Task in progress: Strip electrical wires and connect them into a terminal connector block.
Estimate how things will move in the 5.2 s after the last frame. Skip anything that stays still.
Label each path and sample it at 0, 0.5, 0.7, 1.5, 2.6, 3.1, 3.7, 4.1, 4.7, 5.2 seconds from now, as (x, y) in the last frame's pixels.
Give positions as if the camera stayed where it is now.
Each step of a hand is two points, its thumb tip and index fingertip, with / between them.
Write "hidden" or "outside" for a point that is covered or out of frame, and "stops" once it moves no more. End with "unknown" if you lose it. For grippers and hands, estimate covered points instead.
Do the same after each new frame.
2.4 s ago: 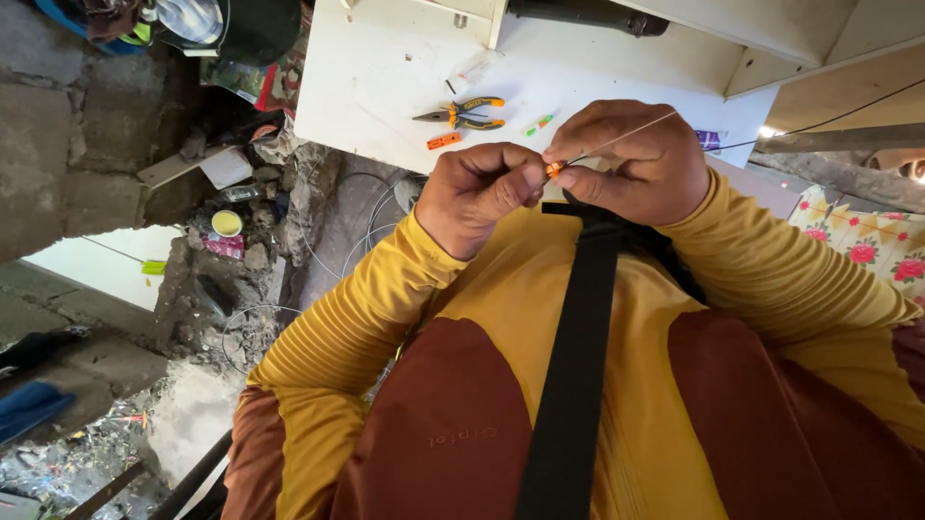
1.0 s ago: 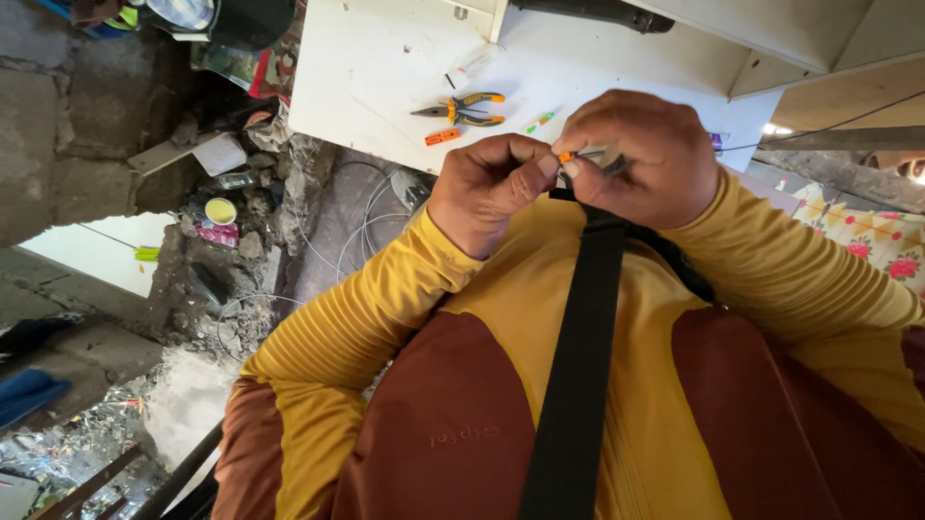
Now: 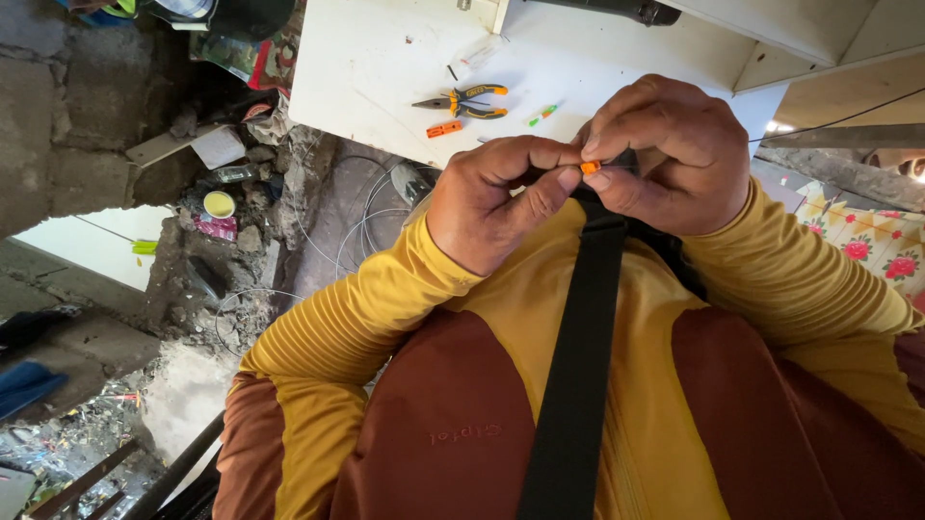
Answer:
small orange connector: (590, 168) (595, 190) (597, 196) (586, 196) (537, 121) (534, 139) (543, 183) (547, 188) (548, 184) (551, 180)
thin black cable: (766, 137) (754, 137) (751, 136) (731, 134) (737, 143) (749, 141) (816, 123) (825, 120) (773, 129) (773, 129)
left hand: (571, 183)/(577, 163) (575, 196)/(579, 182) (577, 201)/(586, 183) (566, 202)/(575, 196) (529, 127)/(531, 105) (528, 152)/(536, 125) (540, 191)/(540, 171) (553, 200)/(548, 181) (558, 188)/(551, 172) (558, 182)/(549, 169)
right hand: (589, 177)/(596, 146) (577, 193)/(596, 167) (577, 203)/(598, 173) (577, 218)/(587, 178) (536, 153)/(550, 115) (558, 159)/(554, 163) (564, 166)/(548, 178) (569, 184)/(560, 191) (570, 193)/(574, 191) (564, 200)/(581, 180)

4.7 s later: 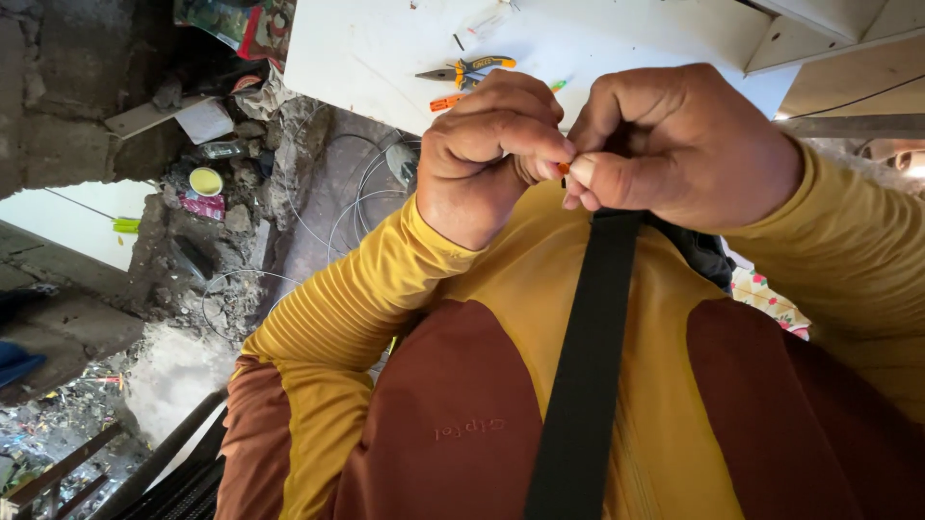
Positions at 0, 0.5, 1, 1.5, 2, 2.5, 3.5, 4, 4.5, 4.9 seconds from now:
small orange connector: (564, 168) (566, 163) (555, 134) (565, 151) (562, 156) (560, 132) (558, 99) (579, 128) (564, 96) (582, 117)
thin black cable: (809, 113) (807, 113) (813, 113) (823, 99) (796, 100) (797, 101) (823, 107) (876, 97) (887, 94) (911, 91)
left hand: (573, 173)/(568, 155) (572, 166)/(565, 151) (564, 151)/(556, 131) (575, 155)/(566, 134) (578, 156)/(557, 156) (571, 146)/(552, 145) (559, 116)/(554, 101) (573, 128)/(571, 118) (563, 118)/(563, 110) (585, 130)/(581, 110)
right hand: (587, 177)/(590, 175) (580, 185)/(598, 165) (569, 182)/(580, 153) (582, 165)/(593, 136) (569, 154)/(585, 140) (587, 126)/(584, 120) (576, 98)/(584, 98) (611, 98)/(575, 104) (595, 163)/(586, 118) (609, 127)/(647, 81)

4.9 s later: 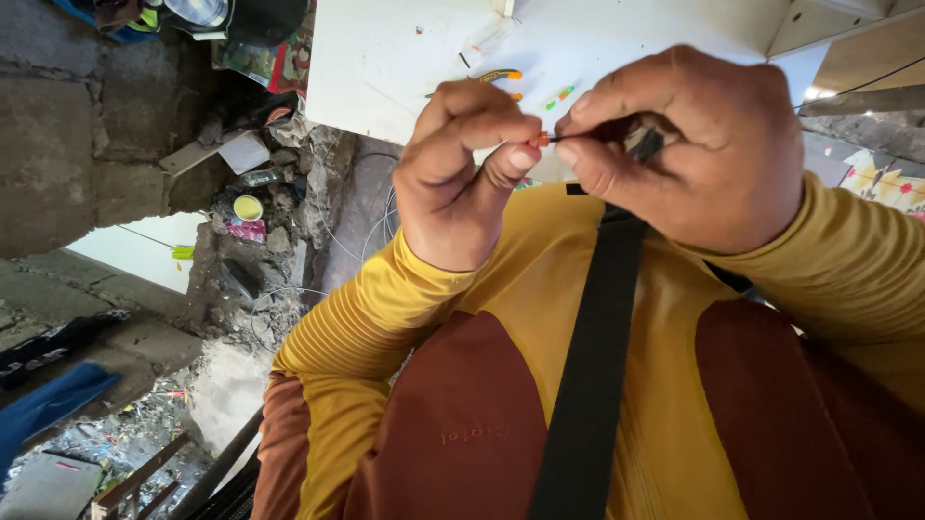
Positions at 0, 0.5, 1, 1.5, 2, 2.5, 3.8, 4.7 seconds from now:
small orange connector: (539, 140) (534, 166) (533, 183) (534, 169) (529, 150) (534, 159) (539, 158) (561, 181)
thin black cable: (831, 97) (789, 108) (776, 113) (776, 113) (766, 113) (760, 120) (748, 120) (805, 103)
left hand: (544, 152)/(537, 134) (540, 187)/(532, 148) (536, 194)/(527, 167) (541, 193)/(532, 170) (527, 169)/(528, 138) (524, 170)/(528, 157) (530, 173)/(526, 151) (542, 194)/(540, 167)
right hand: (561, 149)/(588, 105) (550, 175)/(565, 148) (545, 200)/(561, 165) (560, 178)/(550, 175) (559, 165)/(550, 157) (562, 168)/(554, 160) (574, 168)/(563, 162) (577, 143)/(552, 172)

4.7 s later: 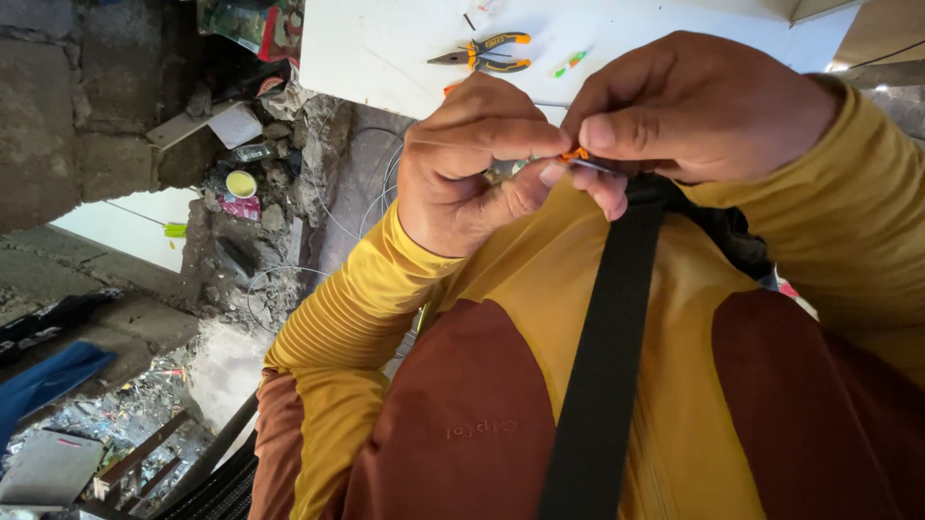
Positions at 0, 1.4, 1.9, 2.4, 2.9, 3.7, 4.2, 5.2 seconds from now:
small orange connector: (575, 155) (567, 154) (572, 166) (584, 162) (563, 152) (565, 138) (566, 130) (580, 168)
thin black cable: (864, 64) (808, 77) (801, 82) (800, 78) (805, 81) (808, 84) (803, 90) (849, 82)
left hand: (554, 169)/(553, 138) (559, 171)/(556, 141) (562, 186)/(560, 158) (565, 182)/(564, 157) (556, 175)/(550, 149) (540, 147)/(544, 148) (554, 145)/(563, 115) (580, 177)/(574, 154)
right hand: (595, 111)/(565, 144) (584, 162)/(571, 161) (595, 174)/(577, 172) (592, 177)/(584, 174) (591, 189)/(569, 140) (555, 150)/(569, 134) (568, 141)/(596, 120) (603, 180)/(607, 170)

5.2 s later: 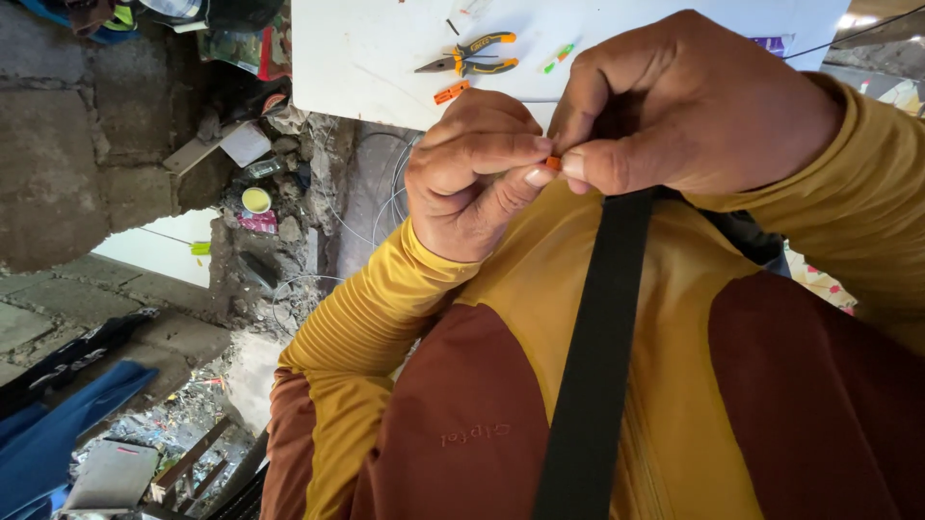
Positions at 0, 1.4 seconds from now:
small orange connector: (552, 163) (531, 152)
right hand: (577, 174)/(580, 163) (556, 168)/(558, 147)

